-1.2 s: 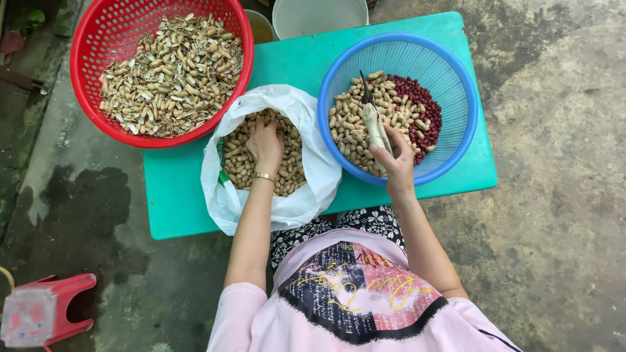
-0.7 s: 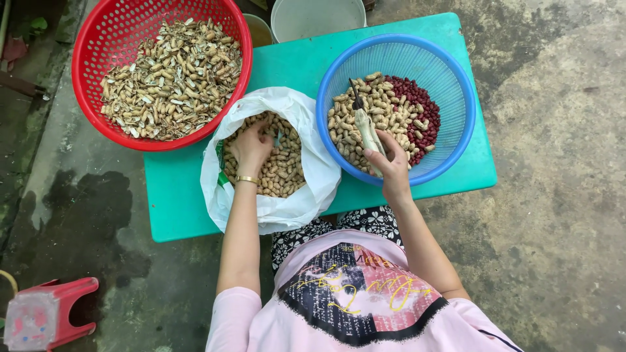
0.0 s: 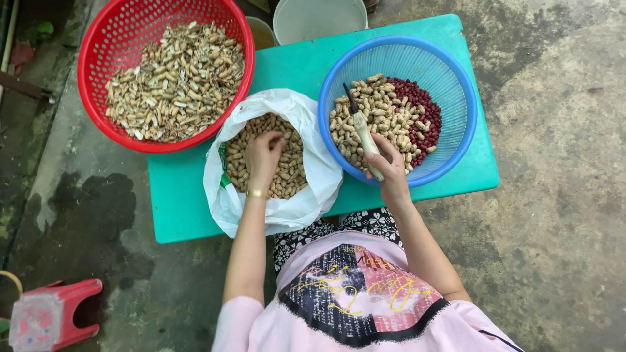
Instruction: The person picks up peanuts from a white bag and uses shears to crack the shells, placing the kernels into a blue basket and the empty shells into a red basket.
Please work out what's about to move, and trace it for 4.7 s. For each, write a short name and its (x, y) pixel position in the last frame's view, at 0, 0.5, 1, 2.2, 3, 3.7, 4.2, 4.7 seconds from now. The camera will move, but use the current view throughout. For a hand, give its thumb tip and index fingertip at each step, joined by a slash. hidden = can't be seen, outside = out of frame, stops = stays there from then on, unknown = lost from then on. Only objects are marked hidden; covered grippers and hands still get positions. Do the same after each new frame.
white-handled shears: (361, 126) (344, 126) (348, 122) (364, 118) (338, 129) (351, 125) (347, 125) (384, 109)
peanut in shell: hidden hidden hidden hidden (320, 145) (349, 147) (349, 149) hidden
left hand: (285, 143)/(283, 137) (340, 153)/(341, 147) (346, 150)/(348, 144) (282, 162)/(281, 156) (316, 148)/(319, 143) (347, 153)/(347, 146) (348, 153)/(349, 149) (272, 159)/(272, 153)
right hand: (369, 155)/(367, 135) (357, 152)/(349, 136) (361, 151)/(354, 133) (370, 148)/(371, 129) (352, 160)/(348, 135) (364, 153)/(355, 137) (363, 154)/(354, 137) (382, 139)/(391, 117)

